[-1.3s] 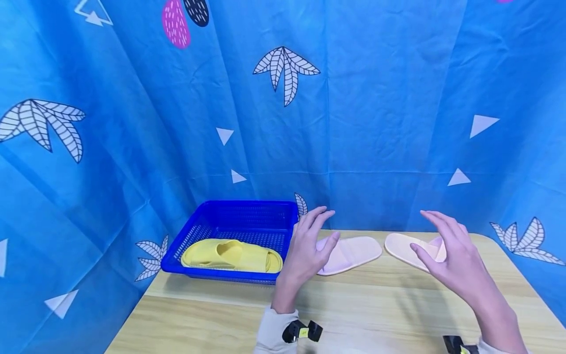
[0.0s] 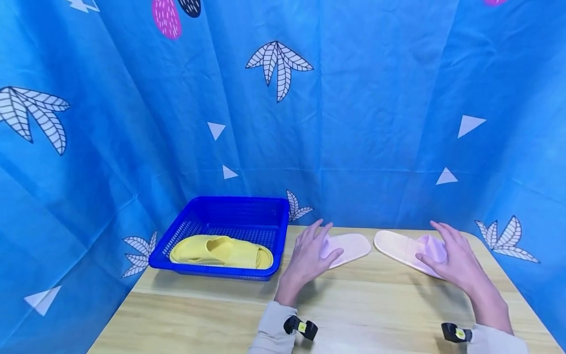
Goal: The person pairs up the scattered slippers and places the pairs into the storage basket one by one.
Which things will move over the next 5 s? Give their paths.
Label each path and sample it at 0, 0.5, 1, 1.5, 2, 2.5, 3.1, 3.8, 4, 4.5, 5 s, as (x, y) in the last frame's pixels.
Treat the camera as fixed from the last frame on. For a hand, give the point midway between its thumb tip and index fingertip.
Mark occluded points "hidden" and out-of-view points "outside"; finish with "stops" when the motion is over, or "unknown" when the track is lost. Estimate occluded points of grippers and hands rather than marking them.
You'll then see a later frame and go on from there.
pale pink slipper: (338, 247) (338, 249) (336, 248) (335, 249) (335, 249) (331, 245) (332, 238) (334, 231) (333, 229) stops
pale pink slipper: (416, 253) (415, 252) (414, 250) (413, 251) (414, 254) (418, 249) (425, 243) (439, 236) (440, 236) (436, 234) (431, 232)
left hand: (333, 237) (330, 244) (325, 247) (323, 249) (323, 250) (320, 244) (322, 238) (323, 231) stops
right hand: (424, 239) (424, 247) (422, 254) (423, 257) (422, 259) (429, 256) (441, 249) (458, 243) stops

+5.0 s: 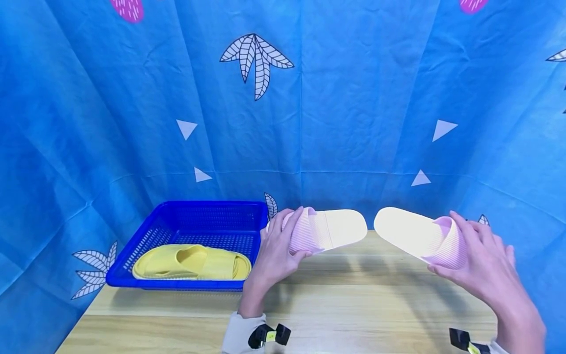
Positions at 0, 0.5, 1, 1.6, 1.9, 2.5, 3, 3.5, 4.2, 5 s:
pale pink slipper: (317, 231) (319, 232) (320, 233) (324, 236) (327, 237) (336, 243) (339, 244) (343, 247) (346, 250) (347, 252)
pale pink slipper: (432, 240) (429, 242) (424, 242) (414, 245) (410, 246) (402, 248) (397, 249) (394, 251) (388, 253) (379, 256)
left hand: (303, 232) (305, 233) (306, 234) (310, 237) (312, 237) (319, 242) (323, 244) (327, 247) (329, 250) (336, 252)
right hand: (438, 242) (435, 243) (430, 244) (419, 247) (415, 247) (409, 249) (402, 251) (395, 252) (386, 255) (374, 258)

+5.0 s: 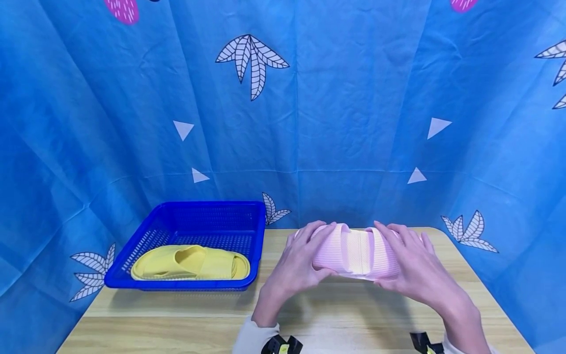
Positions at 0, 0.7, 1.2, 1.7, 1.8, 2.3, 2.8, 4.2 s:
pale pink slipper: (376, 253) (371, 255) (371, 255) (367, 256) (366, 256) (365, 257) stops
left hand: (333, 250) (336, 252) (338, 252) (338, 253) (338, 253) (340, 253) (339, 253) (271, 261)
right hand: (371, 255) (366, 256) (365, 256) (362, 257) (361, 258) stops

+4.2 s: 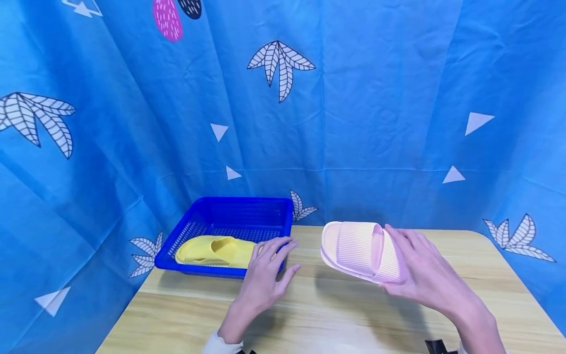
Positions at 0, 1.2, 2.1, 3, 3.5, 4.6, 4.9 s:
pale pink slipper: (363, 249) (354, 253) (339, 244) (277, 211) (251, 207) (232, 223) (235, 226)
pale pink slipper: (386, 260) (376, 262) (360, 251) (295, 217) (266, 211) (246, 225) (249, 229)
left hand: (295, 255) (226, 268) (210, 272) stops
right hand: (380, 257) (369, 260) (354, 248) (292, 215) (263, 210) (240, 225) (239, 228)

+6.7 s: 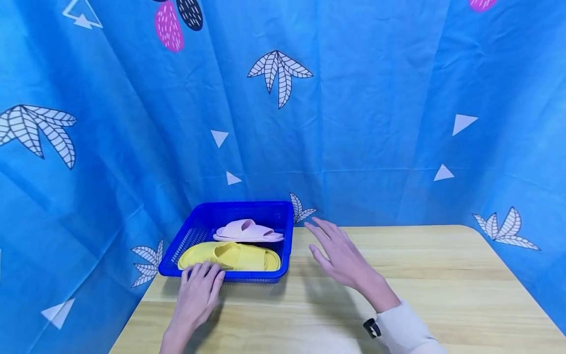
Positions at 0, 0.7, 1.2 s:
left hand: (218, 275) (222, 263) (228, 250)
right hand: (305, 236) (344, 247) (384, 249)

